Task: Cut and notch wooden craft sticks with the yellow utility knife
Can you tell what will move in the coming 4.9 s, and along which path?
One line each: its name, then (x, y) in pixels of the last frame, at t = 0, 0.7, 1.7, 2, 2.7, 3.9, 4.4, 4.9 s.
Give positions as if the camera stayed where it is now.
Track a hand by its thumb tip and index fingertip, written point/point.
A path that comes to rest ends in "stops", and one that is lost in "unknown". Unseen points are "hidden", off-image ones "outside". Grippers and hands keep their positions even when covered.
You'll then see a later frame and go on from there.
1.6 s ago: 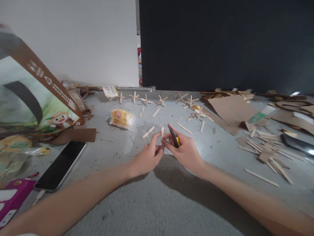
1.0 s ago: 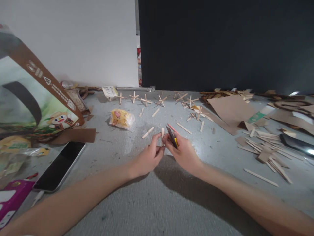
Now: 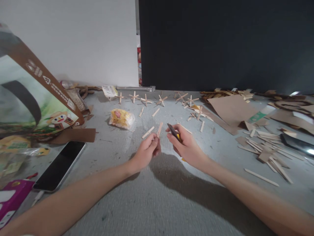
yellow and black utility knife: (177, 136) (177, 141) (176, 146) (177, 146) (182, 140) (175, 140) (171, 140) (174, 141)
wooden craft stick: (159, 132) (157, 131) (162, 134) (163, 135) (161, 135) (163, 141) (163, 141) (164, 139)
left hand: (161, 137)/(157, 145) (159, 136)/(157, 146) (161, 141)/(158, 149) (161, 141)/(158, 150) (162, 137)/(164, 145) (166, 141)/(168, 151) (166, 141)/(165, 151) (165, 143)/(165, 150)
right hand: (167, 133)/(167, 133) (170, 137)/(165, 137) (171, 143)/(170, 143) (171, 143)/(171, 144) (174, 137)/(174, 138) (167, 140)/(165, 140) (171, 141)/(168, 141) (166, 138)/(166, 140)

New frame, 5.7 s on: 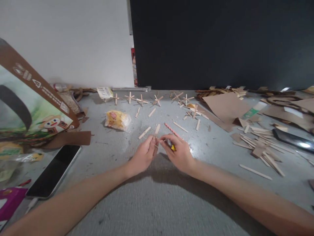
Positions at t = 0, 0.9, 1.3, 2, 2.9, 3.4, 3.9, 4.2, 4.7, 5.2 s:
yellow and black utility knife: (171, 146) (173, 144) (167, 146) (163, 150) (175, 141) (173, 146) (174, 144) (175, 145) (171, 147) (169, 147)
wooden craft stick: (156, 132) (160, 139) (161, 136) (150, 130) (159, 138) (161, 141) stops
left hand: (157, 138)/(156, 148) (160, 144)/(161, 151) (161, 147)/(161, 151) (155, 134)/(153, 143) (159, 139)/(162, 141) (161, 140)/(161, 144) (161, 140)/(163, 144) (162, 142)/(164, 142) (162, 145)/(164, 144) (162, 146)/(165, 144)
right hand: (162, 142)/(159, 141) (164, 140)/(163, 136) (168, 145)/(160, 141) (163, 148)/(156, 146) (168, 138)/(164, 129) (165, 143)/(165, 142) (169, 142)/(164, 139) (169, 141)/(164, 138) (166, 143)/(162, 142) (168, 144)/(160, 141)

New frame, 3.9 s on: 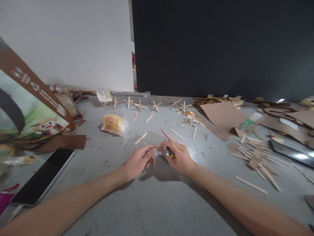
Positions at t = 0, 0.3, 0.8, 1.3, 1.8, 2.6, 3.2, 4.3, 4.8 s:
yellow and black utility knife: (170, 153) (171, 154) (166, 156) (164, 155) (161, 153) (163, 153) (160, 149) stops
wooden craft stick: (157, 148) (156, 148) (156, 149) (155, 149) (154, 148) (151, 139) (153, 141) (154, 143) (155, 143)
left hand: (156, 149)/(159, 152) (157, 151)/(160, 151) (157, 154)/(160, 152) (157, 154)/(160, 152) (154, 155)/(158, 153) (152, 145)/(151, 146) (153, 148)/(152, 148) (155, 148)/(153, 151) (155, 148)/(153, 151)
right hand: (164, 151)/(160, 148) (164, 150)/(160, 146) (162, 151)/(157, 150) (163, 152)/(155, 149) (162, 152)/(156, 150) (160, 151)/(156, 146) (157, 150)/(157, 151) stops

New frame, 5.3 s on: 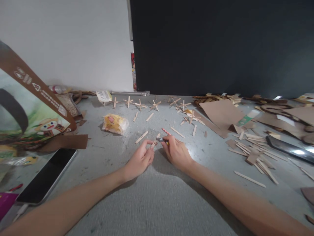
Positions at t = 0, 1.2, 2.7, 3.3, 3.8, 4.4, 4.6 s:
yellow and black utility knife: (164, 141) (171, 148) (163, 151) (172, 164) (169, 167) stops
left hand: (157, 146)/(156, 148) (155, 143)/(156, 149) (153, 146)/(155, 153) (153, 148)/(156, 154) (153, 145)/(153, 153) (153, 142)/(155, 146) (153, 143)/(154, 151)
right hand: (162, 143)/(162, 142) (171, 146)/(162, 144) (163, 151)/(157, 152) (161, 153)/(164, 162) (155, 149)/(159, 160) stops

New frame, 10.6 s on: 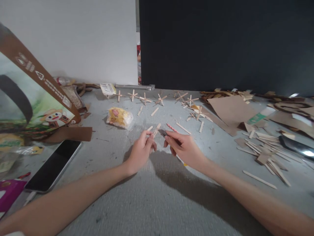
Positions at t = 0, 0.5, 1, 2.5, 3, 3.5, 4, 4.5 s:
yellow and black utility knife: (174, 149) (179, 142) (179, 139) (171, 147) (179, 161) stops
wooden craft stick: (156, 131) (163, 136) (159, 142) (160, 135) stops
left hand: (154, 134)/(153, 139) (160, 139)/(157, 145) (162, 145)/(161, 143) (153, 147)/(157, 147) (150, 149)/(157, 147) (149, 150)/(157, 146) (150, 150)/(157, 146) (152, 145)/(156, 146)
right hand: (164, 137)/(166, 147) (166, 130)/(173, 140) (166, 131)/(171, 138) (168, 144)/(166, 150) (162, 143)/(169, 153) (160, 142)/(167, 153) (160, 142)/(164, 152) (163, 142)/(167, 152)

